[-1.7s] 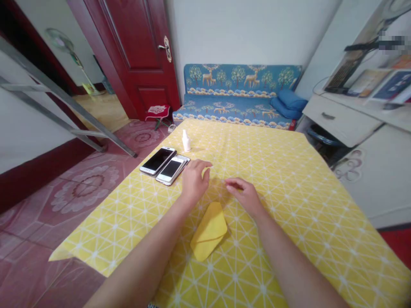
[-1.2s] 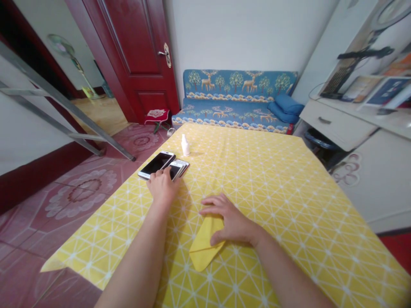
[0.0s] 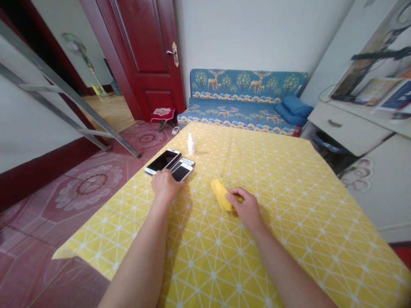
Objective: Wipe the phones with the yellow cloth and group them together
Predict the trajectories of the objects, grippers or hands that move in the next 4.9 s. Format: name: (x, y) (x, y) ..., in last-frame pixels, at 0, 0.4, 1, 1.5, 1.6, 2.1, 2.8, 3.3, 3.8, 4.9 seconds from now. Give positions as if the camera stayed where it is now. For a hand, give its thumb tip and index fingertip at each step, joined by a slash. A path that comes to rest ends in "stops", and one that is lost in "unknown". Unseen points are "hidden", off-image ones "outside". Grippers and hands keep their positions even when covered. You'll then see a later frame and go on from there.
yellow cloth: (222, 195) (223, 193) (259, 184) (239, 183) (232, 184) (258, 183) (226, 192) (239, 190) (259, 189) (236, 182)
small white iPhone: (182, 173) (184, 169) (233, 177) (238, 181) (239, 177) (248, 190) (235, 180) (234, 183) (242, 193) (232, 187)
left hand: (182, 181)/(169, 173) (187, 177)/(177, 169) (237, 176)/(239, 171) (238, 178)/(242, 178) (237, 180)/(240, 181) (246, 184)/(255, 182) (233, 175)/(243, 182) (230, 175)/(235, 177) (243, 182)/(245, 191) (236, 179)/(243, 185)
right hand: (228, 195)/(228, 195) (232, 193)/(232, 190) (261, 182)/(265, 178) (246, 186)/(242, 180) (238, 191)/(232, 187) (263, 182)/(260, 174) (232, 198)/(224, 192) (243, 189)/(241, 186) (265, 186)/(261, 190) (236, 191)/(230, 181)

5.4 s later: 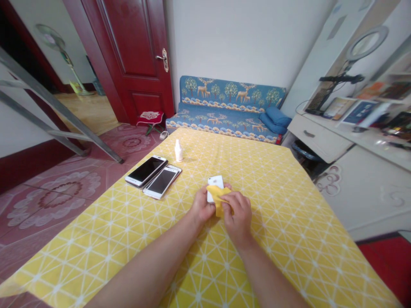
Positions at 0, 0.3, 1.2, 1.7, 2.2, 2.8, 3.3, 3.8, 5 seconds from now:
yellow cloth: (218, 198) (225, 194) (224, 224) (224, 224) (224, 224) (224, 224) (213, 225) (212, 221) (244, 206)
small white iPhone: (215, 188) (218, 186) (220, 186) (241, 183) (250, 175) (257, 168) stops
medium white phone with pale back: (162, 181) (162, 181) (162, 181) (162, 181) (162, 181) (162, 181) (162, 181) (161, 183) (205, 183)
left hand: (215, 183)/(225, 182) (214, 182)/(223, 184) (217, 184)/(222, 181) (230, 192)/(231, 185) (229, 192)/(230, 187) (229, 191)/(231, 187) (206, 179)/(211, 177) (187, 180)/(181, 172) (207, 179)/(214, 180)
right hand: (226, 202)/(220, 200) (230, 200)/(227, 198) (228, 195)/(221, 193) (250, 183)/(252, 183) unknown

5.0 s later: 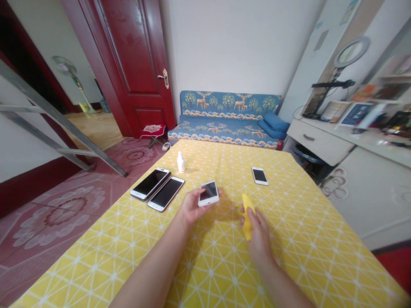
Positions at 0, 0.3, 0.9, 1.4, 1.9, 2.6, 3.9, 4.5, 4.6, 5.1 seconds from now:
yellow cloth: (248, 216) (246, 216) (240, 215) (260, 209) (244, 213) (239, 216) (233, 211) (227, 212) (234, 213) (229, 227)
medium white phone with pale back: (208, 193) (220, 195) (246, 197) (251, 212) (254, 200) (232, 197) (219, 193) (219, 192) (223, 193) (236, 197)
left hand: (209, 189)/(216, 189) (215, 190)/(229, 199) (232, 203)/(243, 215) (244, 214)/(255, 221) (238, 209)/(251, 228) (224, 195)/(238, 200) (225, 197)/(224, 195) (225, 197)/(221, 194) (228, 199)/(223, 190) (230, 200)/(238, 212)
right hand: (246, 210)/(242, 208) (254, 208)/(247, 205) (243, 212)/(242, 212) (267, 204)/(265, 193) (248, 214)/(243, 204) (243, 213)/(235, 203) (241, 209)/(245, 210) (232, 213)/(235, 211) (239, 212)/(242, 208) (234, 219)/(230, 212)

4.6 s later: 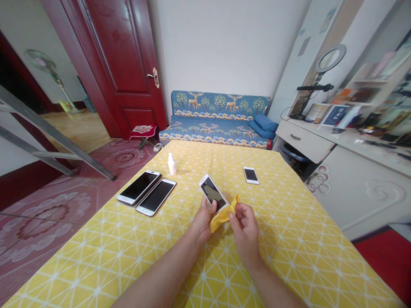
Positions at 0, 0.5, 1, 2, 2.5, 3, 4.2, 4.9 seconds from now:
yellow cloth: (224, 215) (219, 230) (249, 206) (220, 241) (220, 241) (220, 241) (211, 236) (212, 234)
medium white phone with pale back: (214, 194) (228, 198) (232, 217) (218, 196) (244, 193) (265, 176) stops
white phone in a reddish-brown case: (157, 197) (157, 197) (157, 197) (157, 197) (157, 197) (157, 197) (156, 197) (198, 193)
left hand: (220, 199)/(215, 191) (222, 200)/(229, 213) (230, 210)/(243, 224) (218, 198)/(216, 189) (241, 240)/(227, 193) (240, 234)/(241, 212) (188, 196)/(177, 184) (198, 201)/(189, 185)
right hand: (231, 212)/(233, 208) (226, 220)/(221, 213) (254, 203)/(251, 195) (221, 218)/(225, 203) (250, 199)/(249, 197) (275, 179)/(274, 177) (217, 238)/(215, 235) (215, 236)/(215, 235)

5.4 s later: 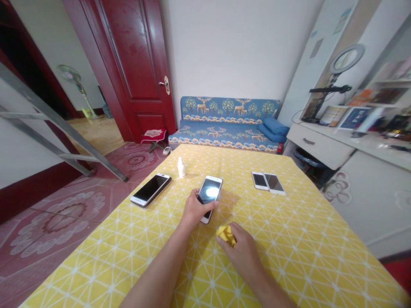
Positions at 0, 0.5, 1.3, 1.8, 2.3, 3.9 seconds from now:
yellow cloth: (225, 234) (245, 217) (240, 208) (242, 210) (222, 222) (252, 210)
white phone in a reddish-brown case: (208, 197) (215, 199) (234, 219) (235, 238) (223, 205) (228, 222)
left hand: (218, 202)/(205, 192) (207, 191)/(222, 192) (228, 204)/(241, 215) (238, 215)/(248, 238) (215, 197)/(232, 209) (227, 210)/(249, 221)
right hand: (220, 236)/(226, 240) (249, 213)/(248, 219) (243, 216)/(237, 209) (244, 221)/(238, 219) (229, 235)/(219, 231) (254, 212)/(249, 217)

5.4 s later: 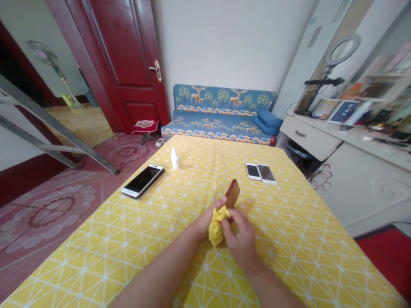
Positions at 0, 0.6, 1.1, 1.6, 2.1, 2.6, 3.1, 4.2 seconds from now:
yellow cloth: (218, 226) (218, 221) (211, 216) (209, 238) (209, 238) (209, 238) (209, 238) (206, 223)
white phone in a reddish-brown case: (230, 198) (208, 189) (203, 181) (223, 196) (226, 196) (301, 181) (281, 175) (284, 176)
left hand: (225, 197)/(231, 213) (208, 187)/(197, 174) (199, 180)/(194, 174) (219, 193)/(213, 188) (223, 194)/(219, 187) (230, 201)/(233, 196) (229, 199)/(231, 196) (153, 179)/(139, 171)
right hand: (225, 218)/(223, 217) (229, 208)/(228, 209) (218, 222)/(210, 218) (222, 215)/(221, 203) (223, 215)/(229, 191) (288, 188)/(305, 183) (278, 177)/(286, 171) (205, 236)/(203, 227)

